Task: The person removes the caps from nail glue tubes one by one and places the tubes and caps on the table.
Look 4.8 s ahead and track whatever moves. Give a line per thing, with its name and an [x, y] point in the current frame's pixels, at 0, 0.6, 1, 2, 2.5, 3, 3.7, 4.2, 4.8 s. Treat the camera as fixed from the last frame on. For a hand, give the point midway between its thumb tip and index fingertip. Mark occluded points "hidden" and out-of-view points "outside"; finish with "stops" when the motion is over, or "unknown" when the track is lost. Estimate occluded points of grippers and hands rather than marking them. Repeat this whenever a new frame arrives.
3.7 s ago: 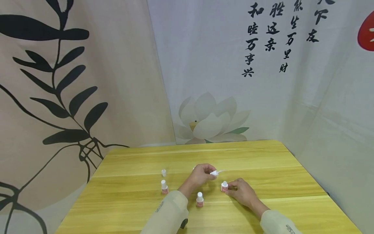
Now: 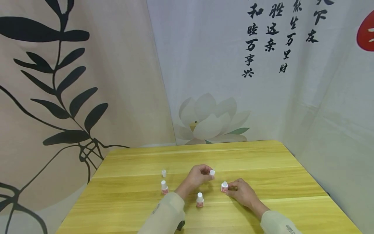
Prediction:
white nail glue cap with brush: [212, 173] [207, 172] [202, 173] [199, 180] [199, 182] [199, 183] stops
left hand: [210, 175] [205, 173] [200, 175] [198, 182] [197, 184] [197, 185] stops

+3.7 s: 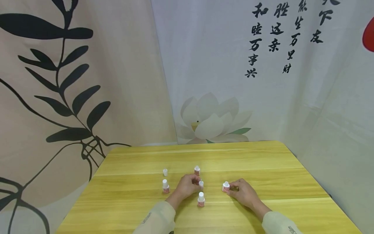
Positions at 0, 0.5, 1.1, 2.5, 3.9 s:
left hand: [198, 186] [198, 187] [197, 186] [174, 163] [158, 177]
right hand: [224, 190] [224, 190] [224, 190] [192, 170] [167, 187]

